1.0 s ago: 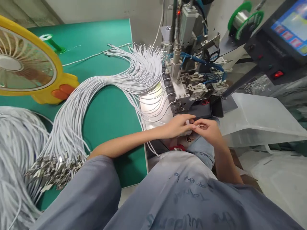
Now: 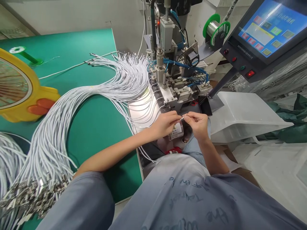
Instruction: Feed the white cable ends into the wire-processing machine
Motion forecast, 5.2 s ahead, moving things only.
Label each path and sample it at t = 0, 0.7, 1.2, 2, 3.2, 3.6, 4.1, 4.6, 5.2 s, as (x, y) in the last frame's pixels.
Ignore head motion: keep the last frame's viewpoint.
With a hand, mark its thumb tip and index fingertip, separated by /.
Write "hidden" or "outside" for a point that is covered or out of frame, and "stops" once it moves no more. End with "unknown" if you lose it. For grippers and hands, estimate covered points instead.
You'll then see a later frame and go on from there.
white cable: (151, 131) (151, 130) (148, 125) (148, 122) hidden hidden (146, 119) stops
white cable: (146, 156) (146, 156) (146, 156) (146, 156) (147, 160) (154, 156) (156, 130) (154, 129) (153, 129)
left hand: (179, 119)/(182, 121) (176, 116)/(177, 119) (166, 115)/(169, 116) (166, 115)/(171, 113) (180, 129)/(176, 132) (191, 139)/(191, 137) (182, 119)/(184, 120) (179, 118)/(183, 120) (173, 117)/(175, 120)
right hand: (183, 116)/(181, 117) (180, 111)/(179, 116) (176, 111)/(175, 112) (174, 110)/(174, 111) (145, 154)/(143, 155) (163, 149)/(159, 146) (185, 117)/(184, 116) (184, 116)/(182, 118) (181, 116)/(181, 122)

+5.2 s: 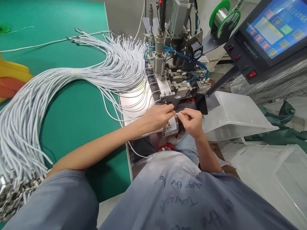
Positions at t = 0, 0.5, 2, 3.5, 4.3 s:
white cable: (145, 126) (144, 121) (144, 120) hidden (137, 113)
white cable: (136, 153) (136, 153) (136, 153) hidden (144, 126)
left hand: (169, 114)/(171, 117) (164, 111)/(165, 114) (159, 112)/(160, 114) (188, 146)/(190, 138) (177, 118)/(179, 119)
right hand: (178, 113)/(177, 121) (175, 108)/(173, 110) (175, 110)/(175, 114) unknown

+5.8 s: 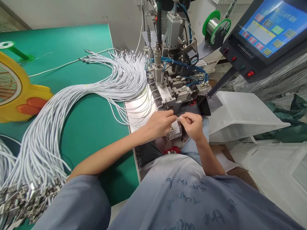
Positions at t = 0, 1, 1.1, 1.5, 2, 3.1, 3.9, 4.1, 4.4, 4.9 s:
left hand: (172, 119)/(174, 123) (169, 115)/(170, 113) (168, 115)/(170, 114) (164, 116)/(168, 114) (164, 116)/(169, 114) (166, 116)/(169, 115) (166, 116)/(168, 116) (166, 116)/(169, 115) (160, 117)/(160, 121) (160, 117)/(160, 121)
right hand: (180, 117)/(179, 123) (173, 111)/(173, 113) (173, 110)/(173, 113) (173, 110)/(173, 112) (174, 110)/(173, 112) (174, 110)/(173, 111) (171, 109)/(175, 114) (171, 109)/(175, 114) (172, 109)/(176, 114) (178, 107)/(181, 113)

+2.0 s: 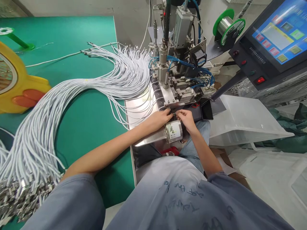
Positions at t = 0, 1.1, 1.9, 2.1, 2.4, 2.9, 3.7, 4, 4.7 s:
white cable: (146, 127) (147, 126) (148, 126) (148, 126) (147, 125) (143, 128) (138, 122) stops
left hand: (166, 117)/(170, 116) (167, 118)/(171, 116) (167, 118)/(170, 117) (167, 118)/(170, 117) (161, 118)/(161, 122) (161, 119)/(160, 122) (146, 65)/(141, 61) (146, 67)/(143, 64) (132, 64)/(126, 56)
right hand: (176, 112)/(175, 114) (176, 111)/(175, 113) (173, 111)/(177, 116) (173, 111)/(177, 116) (174, 111)/(178, 116) (181, 109)/(183, 115) (167, 126)/(166, 130) (166, 126)/(165, 130) (165, 124)/(165, 129)

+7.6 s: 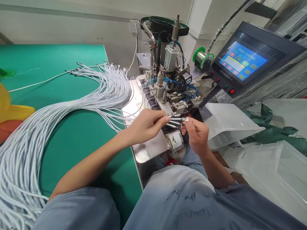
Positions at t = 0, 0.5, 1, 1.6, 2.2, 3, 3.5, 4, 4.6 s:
long bundle of white cables: (70, 107) (70, 107) (70, 107) (70, 107) (70, 107) (70, 107) (61, 107) (59, 108) (68, 120)
small bunch of white cables: (168, 121) (169, 121) (169, 123) (169, 125) (169, 121) (120, 67) hidden hidden hidden
left hand: (169, 118)/(160, 127) (170, 120)/(158, 129) (171, 122)/(158, 130) (172, 123)/(159, 131) (170, 118)/(159, 127) (128, 58)/(124, 61) (131, 90)/(132, 91) (129, 82)/(125, 79) (108, 131)/(108, 123)
right hand: (187, 121)/(183, 132) (190, 118)/(183, 128) (188, 118)/(181, 126) (180, 117)/(177, 127) (180, 123)/(177, 134) (169, 139)/(167, 145) (168, 140)/(169, 148) (167, 139)/(170, 147) (170, 141)/(174, 148)

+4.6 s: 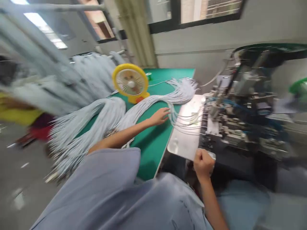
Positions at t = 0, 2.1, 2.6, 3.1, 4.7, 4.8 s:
taped bundle of white cables: hidden hidden hidden (128, 82) (151, 104) (155, 106)
right hand: (199, 151)/(199, 160) outside/(33, 226) unknown

